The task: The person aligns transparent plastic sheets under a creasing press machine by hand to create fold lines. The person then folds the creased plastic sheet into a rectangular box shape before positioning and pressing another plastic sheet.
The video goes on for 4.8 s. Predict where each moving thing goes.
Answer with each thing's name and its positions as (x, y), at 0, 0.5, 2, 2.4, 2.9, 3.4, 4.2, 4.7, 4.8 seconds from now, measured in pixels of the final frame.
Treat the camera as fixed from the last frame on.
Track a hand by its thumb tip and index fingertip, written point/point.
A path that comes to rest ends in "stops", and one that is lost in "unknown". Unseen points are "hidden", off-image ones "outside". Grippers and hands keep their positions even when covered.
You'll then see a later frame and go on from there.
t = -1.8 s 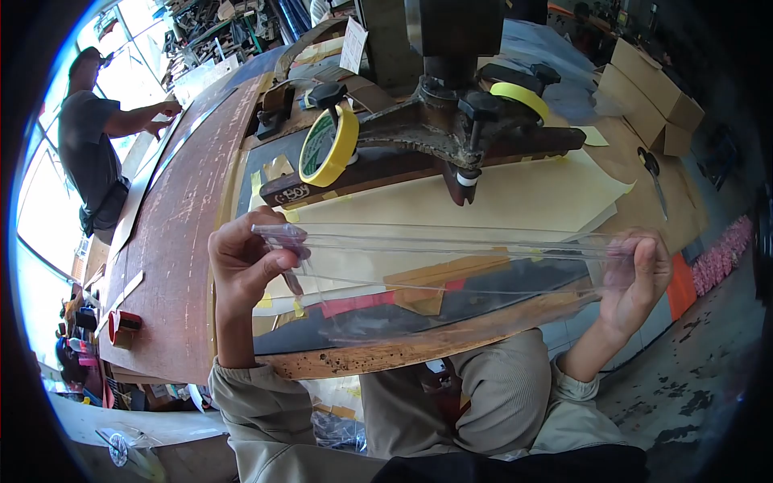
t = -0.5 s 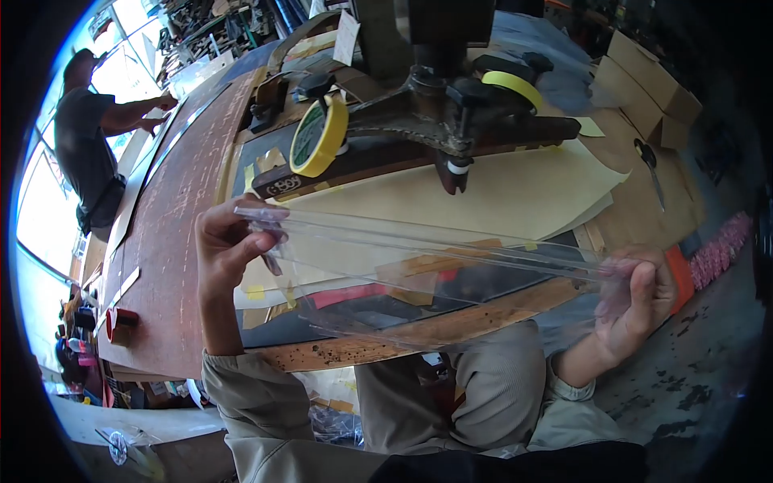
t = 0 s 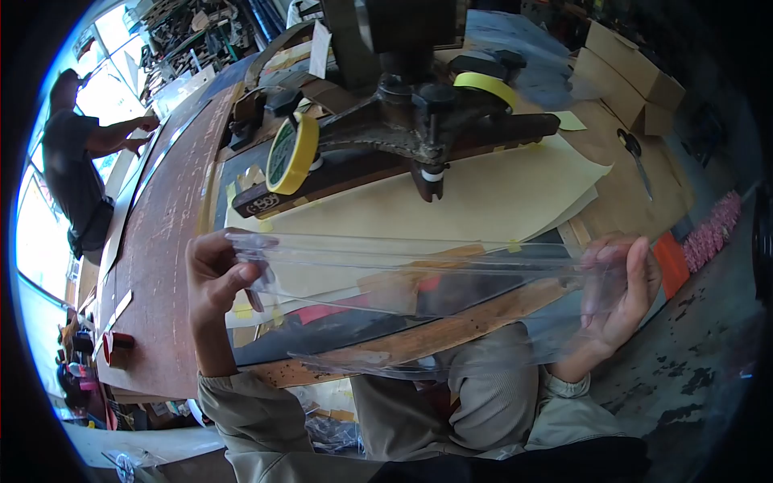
clear creased plastic sheet: (432, 299) (418, 304) (415, 244) (426, 234) (424, 234) (421, 235) (416, 239) (431, 234) (427, 235)
left hand: (252, 271)/(263, 242) (279, 324)/(296, 277) (367, 254)/(360, 201) (370, 248)/(365, 198) (364, 251)/(358, 205) (364, 251)/(356, 205) (362, 246)/(357, 202) stops
right hand: (649, 240)/(602, 255) (621, 204)/(599, 223) (471, 203)/(467, 176) (485, 200)/(480, 171) (487, 199)/(479, 168) (490, 194)/(487, 170) (499, 197)/(462, 166) (487, 198)/(460, 163) (487, 197)/(460, 163)

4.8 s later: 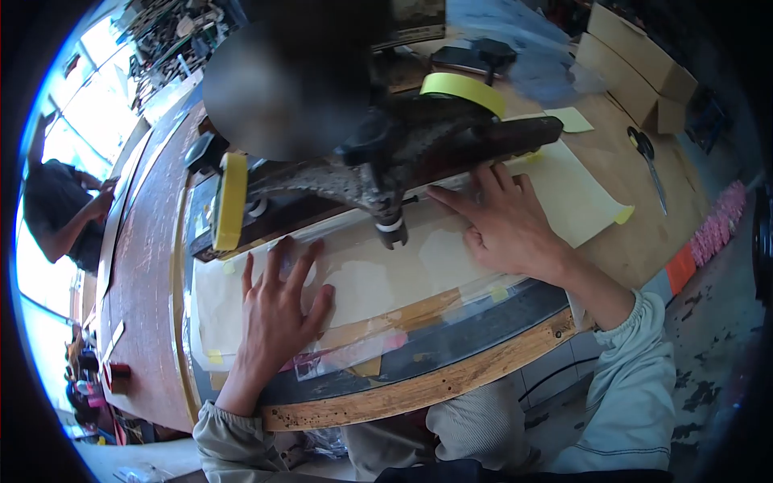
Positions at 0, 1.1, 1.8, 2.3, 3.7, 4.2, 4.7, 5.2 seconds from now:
clear creased plastic sheet: (396, 280) (374, 285) (383, 289) (390, 286) (379, 281) (384, 286) (386, 288) (377, 286)
left hand: (325, 290)/(315, 241) (319, 290)/(297, 252) stops
right hand: (472, 227)/(437, 188) (480, 218)/(452, 190) (477, 227)/(460, 197) (480, 226)/(471, 199) stops

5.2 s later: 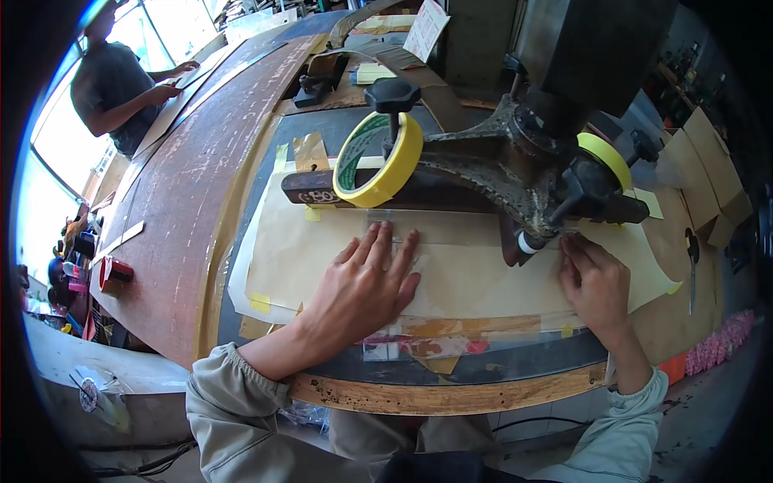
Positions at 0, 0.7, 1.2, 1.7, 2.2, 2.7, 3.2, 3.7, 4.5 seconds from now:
clear creased plastic sheet: (473, 290) (481, 289) (487, 303) (489, 313) (484, 322) stops
left hand: (409, 274)/(410, 231) (405, 272)/(409, 232) (382, 345)/(375, 305) (376, 349)/(367, 313) (350, 337)/(350, 323) (352, 340)/(350, 325) (353, 336)/(350, 317) (351, 336)/(348, 317) (346, 339)/(345, 325)
right hand: (571, 261)/(568, 240) (567, 260)/(567, 247) (580, 307)/(583, 283) (587, 331)/(586, 314) (595, 327)/(593, 313) (595, 328)/(593, 312) unknown

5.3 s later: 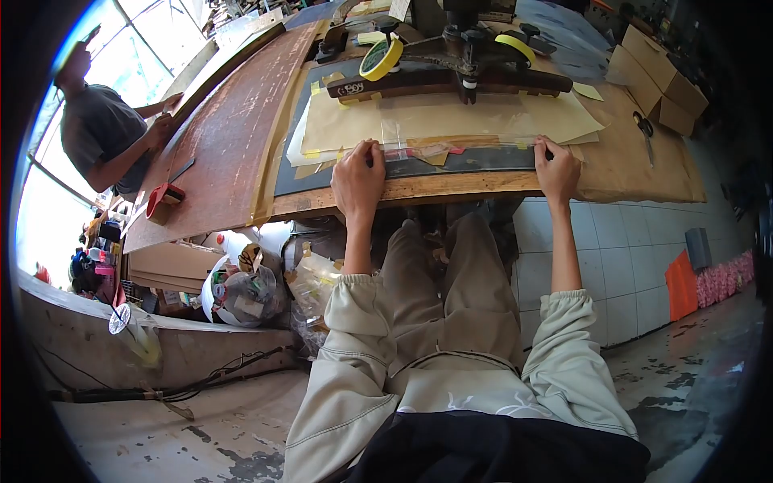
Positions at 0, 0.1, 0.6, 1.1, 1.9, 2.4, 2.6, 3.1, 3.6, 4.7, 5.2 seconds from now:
right hand: (541, 139)/(539, 136) (540, 140)/(539, 137) (542, 140)/(540, 137) (542, 140)/(540, 137) (541, 140)/(540, 138) (542, 142)/(539, 138) (544, 143)/(541, 138) (537, 166)/(539, 157) (503, 102)/(503, 98) (500, 113)/(494, 96) (501, 116)/(495, 97)

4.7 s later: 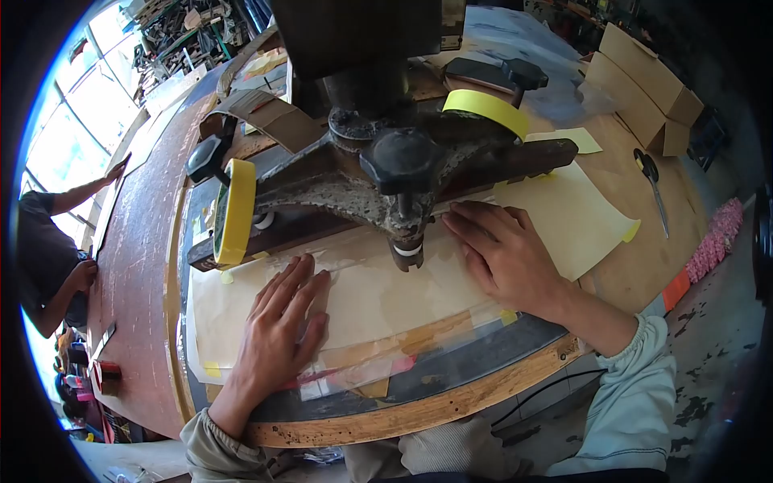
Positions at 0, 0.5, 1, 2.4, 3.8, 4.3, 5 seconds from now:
clear creased plastic sheet: (393, 302) (391, 303) (387, 301) (376, 304) (375, 302) (375, 305) (369, 301)
left hand: (318, 317)/(321, 276) (315, 316)/(322, 273) (315, 315)/(321, 274) (313, 318)/(285, 272) (308, 322)/(291, 294) (286, 303)/(278, 284) (270, 308)/(270, 289)
right hand: (468, 252)/(455, 221) (469, 254)/(456, 221) (469, 257)/(455, 221) (479, 239)/(456, 223) (480, 239)/(461, 225) (480, 242)/(460, 224) (480, 243)/(468, 229)

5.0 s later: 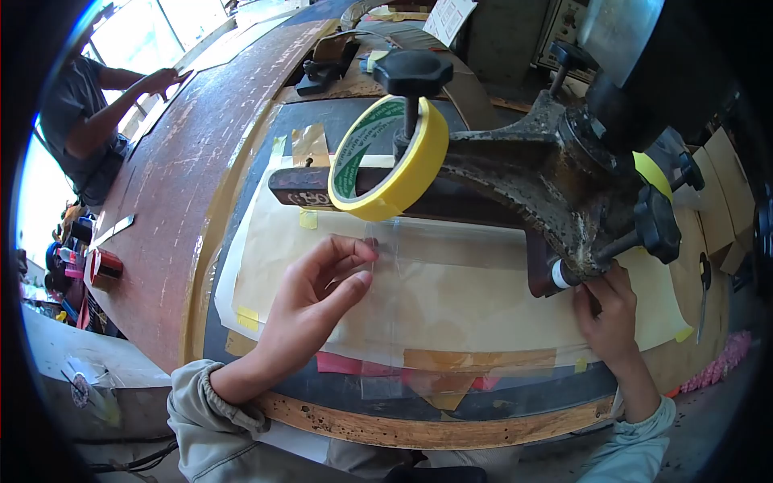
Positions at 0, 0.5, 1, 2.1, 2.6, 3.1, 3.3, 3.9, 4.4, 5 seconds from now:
clear creased plastic sheet: (478, 310) (477, 314) (476, 316) (470, 374) (495, 422) hidden hidden outside outside hidden
left hand: (371, 283)/(374, 258) (399, 298)/(401, 270) (412, 324)/(411, 288) (361, 305)/(358, 259) (345, 352)/(349, 316) unknown
right hand: (582, 289)/(579, 272) (582, 288)/(579, 269) (582, 287)/(579, 270) (573, 315)/(577, 290) (633, 367)/(636, 355) unknown

